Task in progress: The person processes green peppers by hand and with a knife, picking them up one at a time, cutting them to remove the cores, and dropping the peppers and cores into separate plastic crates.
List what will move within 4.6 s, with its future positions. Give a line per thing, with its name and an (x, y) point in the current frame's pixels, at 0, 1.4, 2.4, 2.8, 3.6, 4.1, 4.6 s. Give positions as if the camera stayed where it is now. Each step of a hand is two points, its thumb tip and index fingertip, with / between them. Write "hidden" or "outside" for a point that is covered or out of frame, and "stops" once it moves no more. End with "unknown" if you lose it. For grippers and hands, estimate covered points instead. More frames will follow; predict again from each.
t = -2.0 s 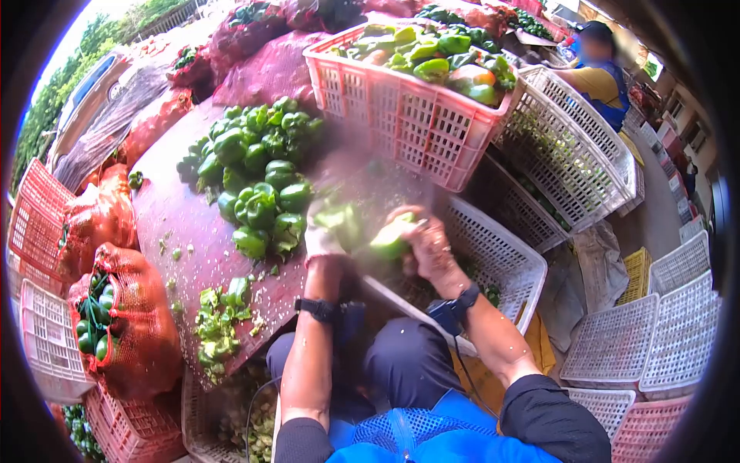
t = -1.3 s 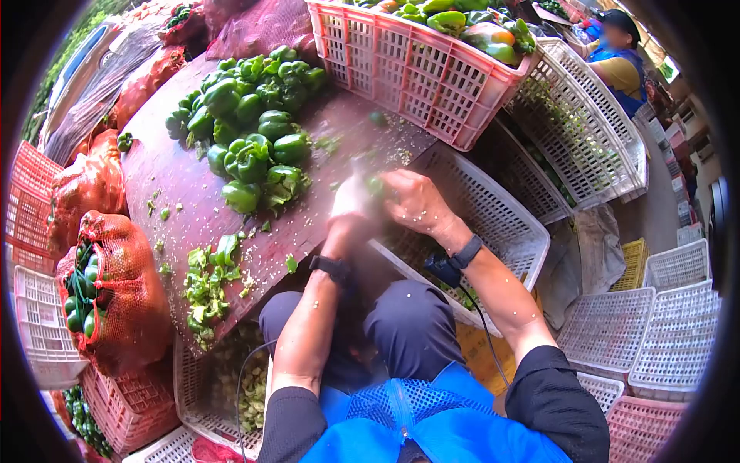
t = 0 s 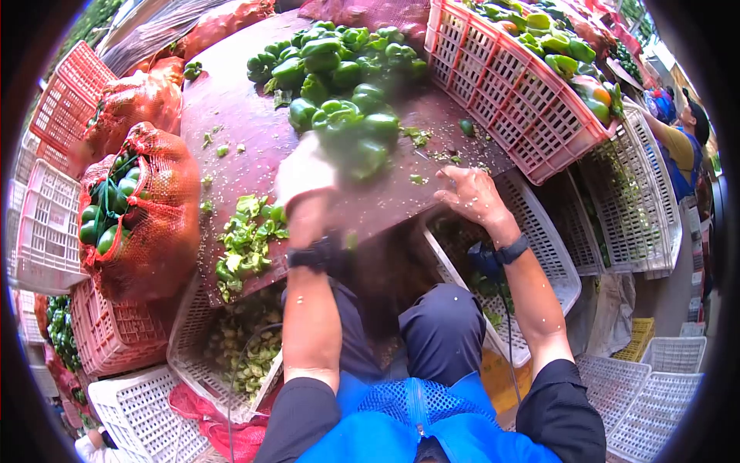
curved knife: hidden (434, 127) (472, 151) (460, 155) (427, 147) (405, 142) hidden
broken green pepper piece: (362, 159) (414, 152) (430, 179) (422, 182) (447, 194) (378, 169) hidden
left hand: (326, 152)/(317, 144) (419, 185)/(409, 171) (422, 150)/(433, 156) (414, 170)/(414, 177) (413, 199)/(414, 192) (358, 159)/(358, 141) (255, 166)/(246, 164)
right hand: (435, 193)/(439, 170) (417, 163)/(423, 143) (447, 197)/(450, 183) (443, 200)/(446, 187) (479, 211)/(477, 193) (389, 183)/(388, 169) (314, 164)/(329, 149)

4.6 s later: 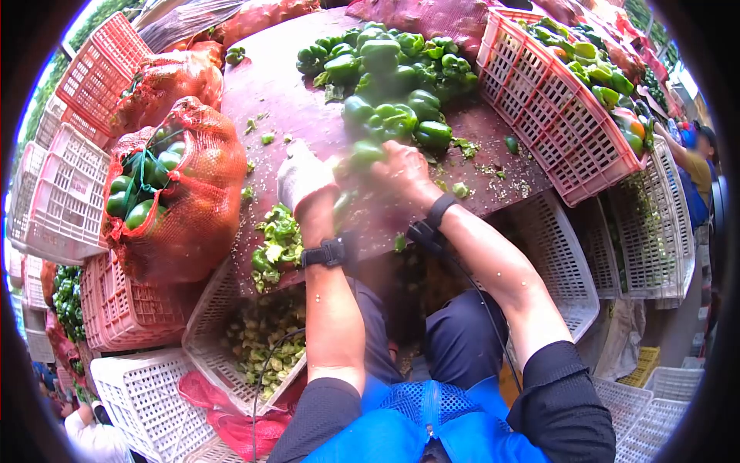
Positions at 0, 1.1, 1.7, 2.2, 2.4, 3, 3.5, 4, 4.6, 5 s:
curved knife: hidden hidden hidden (572, 199) (565, 195) (456, 182) (457, 153) (529, 147) (479, 167) (506, 168)
small green bell pepper: (368, 155) (483, 196) (495, 218) (541, 212) (534, 206) hidden hidden hidden hidden hidden
large lobed green bell pepper: (392, 123) (392, 123) (392, 123) (392, 123) (392, 123) (392, 123) (392, 123) (431, 136) (429, 159) (445, 160)
left hand: (312, 157)/(302, 153) (481, 170)/(492, 182) (478, 190)/(477, 181) (547, 209)/(542, 207) (544, 201)/(542, 200) (300, 163)/(304, 168) (340, 191)/(333, 186) (433, 149)/(433, 138) (434, 127)/(449, 132) (449, 135)/(455, 145)
right hand: (371, 163)/(385, 150) (501, 212)/(505, 184) (550, 200)/(555, 200) (561, 237)/(565, 222) (557, 234)/(557, 217) (470, 212)/(470, 201) (456, 184)/(459, 168) (510, 174)/(513, 162) (476, 186)/(475, 178) (489, 219)/(486, 210)

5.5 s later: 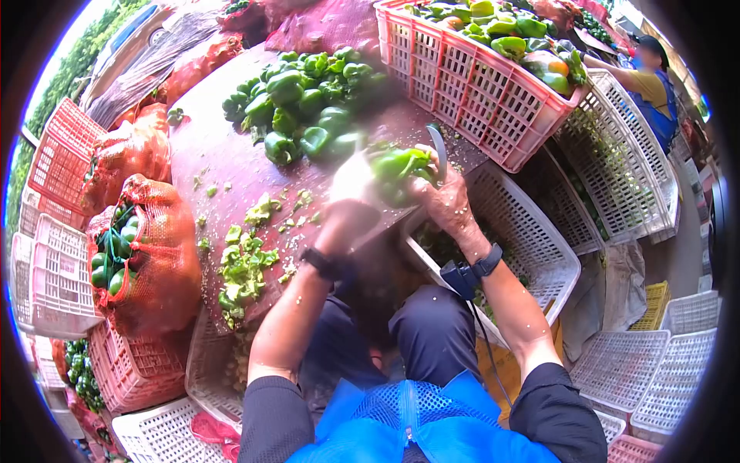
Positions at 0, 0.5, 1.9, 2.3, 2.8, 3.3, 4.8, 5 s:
curved knife: (439, 148) (471, 159) (526, 186) (473, 170) (480, 175) (503, 177) (385, 129) (407, 129)
large lobed green bell pepper: (401, 171) (422, 187) (424, 189) (451, 191) (454, 196) (466, 196) hidden hidden
smooth green bell pepper: (345, 146) (345, 146) (345, 146) (345, 146) (345, 146) (345, 146) (367, 152) (364, 160)
left hand: (397, 176)/(393, 159) (398, 175)/(405, 182) (410, 160)/(430, 171) (437, 207)/(436, 197) (448, 204)/(442, 194) (459, 196)/(449, 176) (375, 163)/(381, 143) (367, 175)/(365, 156)
right hand: (412, 181)/(415, 151) (447, 181)/(436, 165) (499, 196)/(499, 189) (451, 198)/(451, 182) (452, 205)/(449, 190) (478, 205)/(475, 187) (379, 160)/(372, 144) (405, 145)/(396, 154)

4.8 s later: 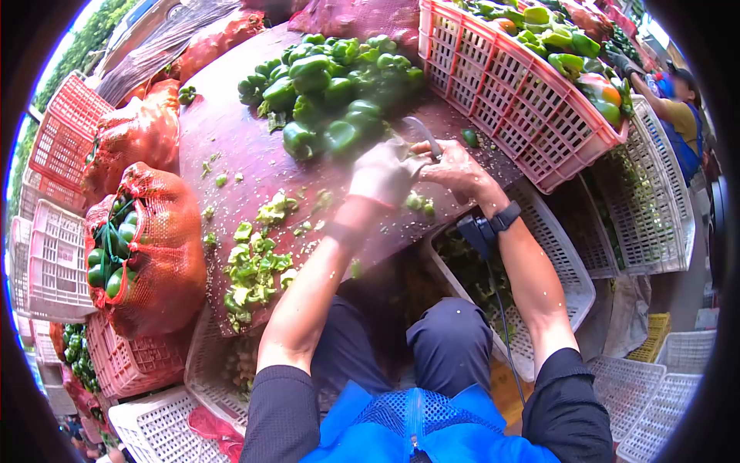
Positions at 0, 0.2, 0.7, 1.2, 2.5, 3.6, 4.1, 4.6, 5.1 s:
curved knife: (425, 135) (454, 142) (421, 200) (423, 166) (489, 183) (526, 182) (492, 148) (463, 124) (452, 182)
smooth green bell pepper: (399, 156) (396, 166) (387, 158) (397, 187) (454, 215) (461, 229) hidden hidden hidden
left hand: (409, 171)/(417, 149) (401, 187)/(400, 164) (397, 188)/(393, 179) (372, 161)/(366, 165) (451, 220)/(455, 204) (459, 235)/(448, 223) (387, 200)/(384, 181) (226, 244)/(235, 240) (297, 277)/(302, 272)
right hand: (416, 171)/(408, 151) (450, 161)/(437, 168) (430, 214)/(423, 223) (402, 201)/(400, 168) (477, 235)/(487, 196) (496, 196)/(498, 188) (466, 167)/(467, 150) (465, 144)/(466, 132) (450, 222)/(457, 194)

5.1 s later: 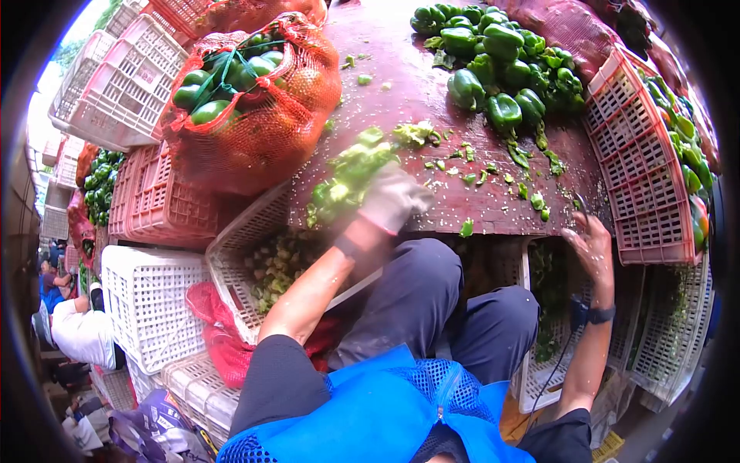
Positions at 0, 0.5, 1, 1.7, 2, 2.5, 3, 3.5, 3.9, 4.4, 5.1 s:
curved knife: (579, 206) hidden hidden (506, 93) (565, 128) (591, 188) (602, 210) (607, 225) (610, 242) (630, 265) (609, 259)
stemmed green bell pepper: (503, 112) (503, 112) (503, 112) (501, 109) (541, 162) (550, 171) (547, 198) (583, 222) (570, 236) (561, 229) (582, 252)
pile of pepper cores and scraps: (351, 176) (389, 180) (303, 253) (291, 276) stops
left hand: (418, 204)/(426, 202) (381, 167)/(389, 143) (270, 239)/(278, 227) (382, 188)/(399, 171) (538, 161)/(544, 145) (552, 189)/(554, 182) (547, 198)/(553, 200) (583, 228)/(582, 210) (576, 242)/(578, 227) (558, 236)/(568, 233) (573, 263)/(574, 248)
right hand: (563, 235)/(576, 218) (414, 190)/(401, 135) (332, 234)/(323, 217) (499, 124)/(510, 100) (540, 155)/(535, 154) (593, 204)/(568, 215) (594, 225)/(589, 208) (581, 228)/(586, 215) (583, 241)/(585, 232) (605, 275)/(624, 261) (591, 263)/(600, 251)

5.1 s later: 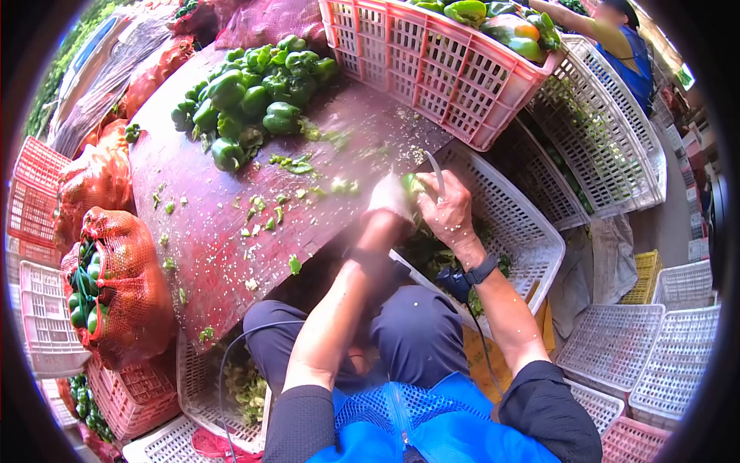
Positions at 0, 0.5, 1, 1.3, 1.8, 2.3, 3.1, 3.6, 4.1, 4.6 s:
curved knife: (437, 172) (489, 161) (449, 166) (453, 167) (421, 160) (262, 167) hidden hidden (244, 214) hidden
handful of green pepper bits: hidden hidden (320, 136) (320, 136) (320, 136) (320, 136) (306, 129) (421, 200) hidden hidden
left hand: (414, 205)/(407, 191) (415, 197)/(407, 192) (427, 186)/(412, 176) (415, 188)/(403, 183) (386, 174)/(382, 168) (196, 203)/(200, 198) (180, 190)/(192, 182) (165, 208)/(178, 197) (154, 216)/(172, 200) (158, 213)/(174, 199)
right hand: (421, 194)/(420, 176) (456, 175)/(466, 160) (423, 196)/(421, 190) (414, 199)/(414, 192) (400, 198)/(395, 175) (275, 179)/(271, 163) (302, 141)/(301, 121) (412, 180)/(418, 174) (262, 218)/(248, 204) (347, 196)/(347, 188)

